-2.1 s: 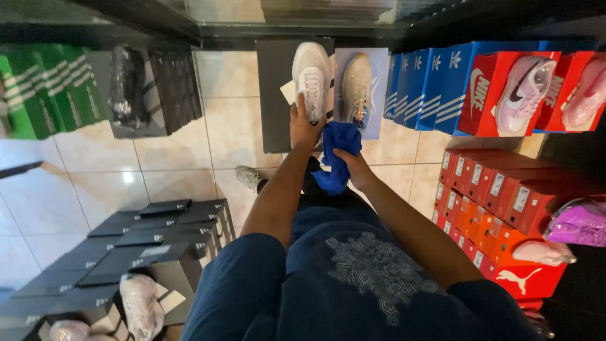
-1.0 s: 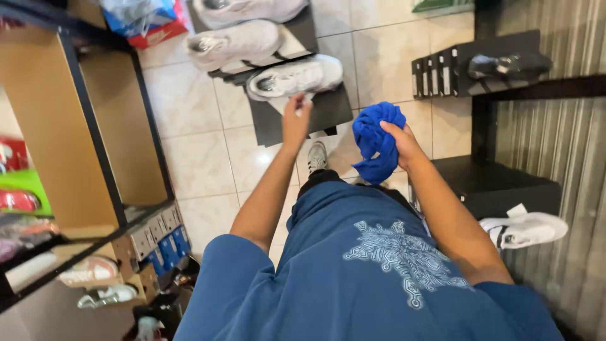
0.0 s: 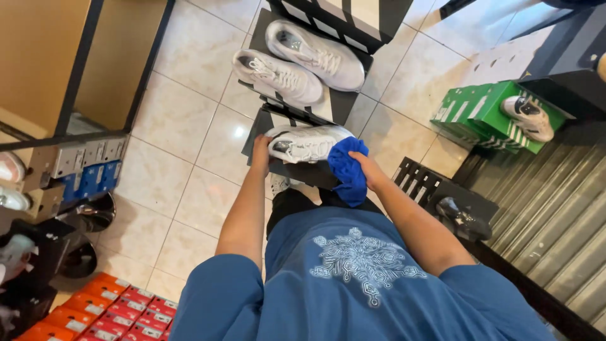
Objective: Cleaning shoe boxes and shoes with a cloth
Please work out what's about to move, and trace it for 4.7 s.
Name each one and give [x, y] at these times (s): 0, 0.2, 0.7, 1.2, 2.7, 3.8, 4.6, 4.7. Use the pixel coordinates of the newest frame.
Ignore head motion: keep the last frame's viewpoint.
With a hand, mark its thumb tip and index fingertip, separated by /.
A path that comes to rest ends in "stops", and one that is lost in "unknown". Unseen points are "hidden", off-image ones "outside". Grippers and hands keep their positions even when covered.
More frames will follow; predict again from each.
blue cleaning cloth: [347, 169] [370, 169] [451, 240] [567, 326] outside outside outside outside
white mesh sneaker: [308, 145] [319, 141] [391, 190] [470, 216] [524, 247] [492, 234] [489, 230] [484, 226]
left hand: [271, 136]/[263, 132] [265, 127]/[269, 128] [338, 178]/[352, 175] [439, 264]/[456, 223] [473, 303]/[491, 265] [471, 286]/[484, 256] [438, 255]/[453, 256] [437, 254]/[450, 256]
right hand: [345, 151]/[350, 148] [372, 153]/[376, 145] [464, 244]/[480, 229] [531, 335]/[589, 325] outside/[496, 334] outside outside outside

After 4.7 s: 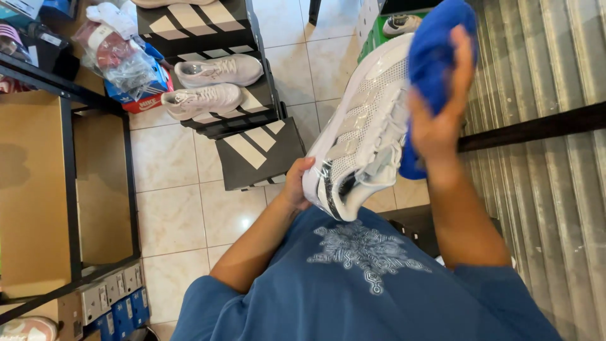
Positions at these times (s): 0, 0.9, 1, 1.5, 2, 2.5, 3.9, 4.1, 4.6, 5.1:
blue cleaning cloth: [436, 66] [392, 125] [398, 125] [410, 127] [386, 163] [396, 105] [383, 151] [441, 244] outside outside
white mesh sneaker: [365, 128] [348, 100] [353, 98] [363, 101] [317, 77] [346, 100] [410, 196] [455, 194] [467, 207] [501, 202]
left hand: [310, 161]/[335, 160] [298, 148]/[324, 141] [301, 151]/[324, 142] [324, 169]/[325, 133] [325, 136]/[287, 101] [328, 171]/[320, 122] [332, 185]/[340, 164] [399, 274]/[425, 195] [436, 244]/[449, 212] [484, 221]/[496, 196]
right hand: [410, 88]/[458, 39] [386, 119]/[369, 111] [394, 130]/[374, 116] [409, 139]/[401, 112] [387, 194]/[391, 175] [391, 70]/[428, 18] [413, 165]/[418, 158] [471, 181]/[479, 174] outside outside

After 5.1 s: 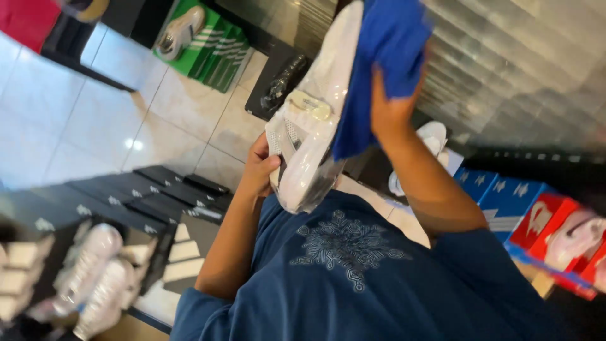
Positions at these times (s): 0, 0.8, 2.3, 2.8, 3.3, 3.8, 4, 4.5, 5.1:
blue cleaning cloth: [383, 62] [439, 168] [427, 157] [409, 135] [280, 208] [180, 239] [139, 271] [116, 297] [126, 281]
white mesh sneaker: [314, 112] [408, 115] [393, 125] stops
large black Adidas shoe box: [194, 254] [194, 254] [194, 254] [194, 254] [194, 254] [194, 254] [194, 254] [156, 259] [151, 266]
left hand: [280, 160]/[282, 128] [423, 130]/[412, 105] [425, 138]/[423, 135] [409, 125]/[400, 110] [266, 222]/[259, 218] [177, 289]/[178, 287] [131, 304]/[124, 313] [129, 310]/[131, 307] [125, 306]/[134, 305]
right hand: [372, 63]/[418, 44] [431, 162]/[441, 152] [421, 157]/[425, 148] [425, 150]/[424, 131] [288, 208]/[287, 201] [193, 253]/[183, 235] [160, 283]/[138, 264] [127, 304]/[105, 296] [105, 290]/[122, 278]

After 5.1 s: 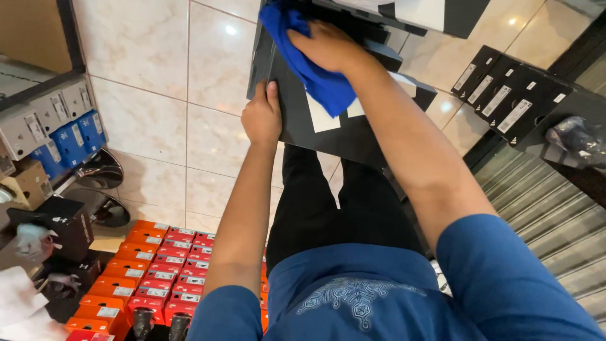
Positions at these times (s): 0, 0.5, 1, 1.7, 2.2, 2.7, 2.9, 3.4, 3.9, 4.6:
blue cleaning cloth: [311, 64] [415, 96] [337, 112] [417, 129] [408, 189] [307, 165] [304, 189] [285, 118] [288, 93] [284, 76]
large black Adidas shoe box: [346, 104] [344, 105] [361, 106] [359, 110] [369, 121] [389, 131] [400, 143] [400, 143] [382, 115] [400, 129]
left hand: [272, 86]/[266, 83] [277, 85]/[271, 84] [288, 87]/[284, 83] [303, 90]/[298, 90] [301, 94]/[292, 90] [320, 108]/[312, 106] [307, 151]/[304, 126] [278, 117]/[278, 105] [296, 89]/[290, 82] [278, 82]/[284, 91]
right hand: [291, 33]/[303, 33] [421, 82]/[424, 80] [325, 129]/[313, 114] [391, 136]/[425, 123] [393, 178]/[419, 174] [300, 139]/[321, 134] [305, 182]/[319, 171] [416, 148]/[456, 147] [384, 123]/[444, 108] [410, 136]/[456, 130]

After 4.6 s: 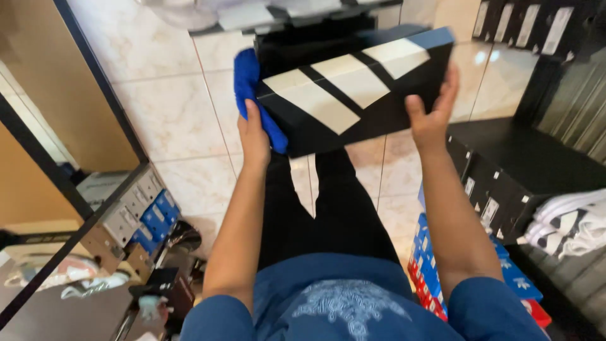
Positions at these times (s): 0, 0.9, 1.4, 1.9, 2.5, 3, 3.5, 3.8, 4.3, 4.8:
blue cleaning cloth: [254, 95] [444, 168] [433, 172] [359, 164] [232, 164] [284, 160] [301, 269] [379, 339] outside outside
large black Adidas shoe box: [352, 93] [428, 161] [432, 158] [425, 168] [394, 147] [357, 104] [451, 330] outside outside outside
left hand: [249, 102]/[262, 107] [447, 207]/[462, 183] [439, 211]/[449, 190] [366, 195]/[369, 171] [219, 150]/[224, 161] [294, 124]/[281, 114] [341, 256]/[329, 226] outside/[415, 298] outside outside
right hand: [404, 95]/[452, 65] [479, 216]/[469, 178] [479, 216]/[464, 174] [469, 223]/[470, 173] [463, 159]/[454, 146] [395, 100]/[399, 94] [435, 286]/[449, 257] outside outside outside

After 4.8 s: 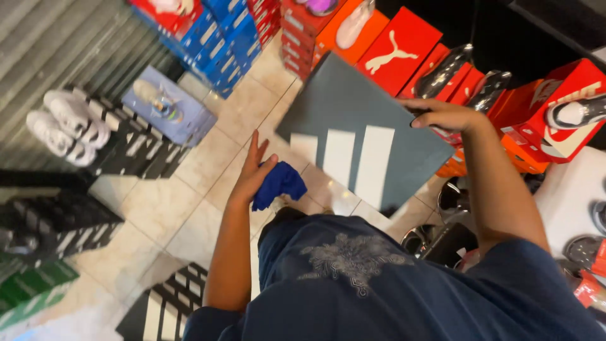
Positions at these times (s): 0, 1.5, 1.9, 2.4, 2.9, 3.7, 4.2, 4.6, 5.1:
blue cleaning cloth: [278, 184] [74, 110] outside [273, 1] [333, 49] [200, 105] [50, 125] outside outside
large black Adidas shoe box: [365, 134] outside outside outside hidden hidden hidden hidden hidden
left hand: [277, 153]/[256, 131] [62, 140]/[77, 150] outside outside [349, 57]/[329, 33] [205, 122]/[175, 118] [64, 150]/[16, 143] outside outside
right hand: [405, 130]/[386, 105] outside outside [273, 19]/outside [335, 40]/[322, 35] [213, 113]/[176, 98] [45, 130]/[20, 121] outside outside

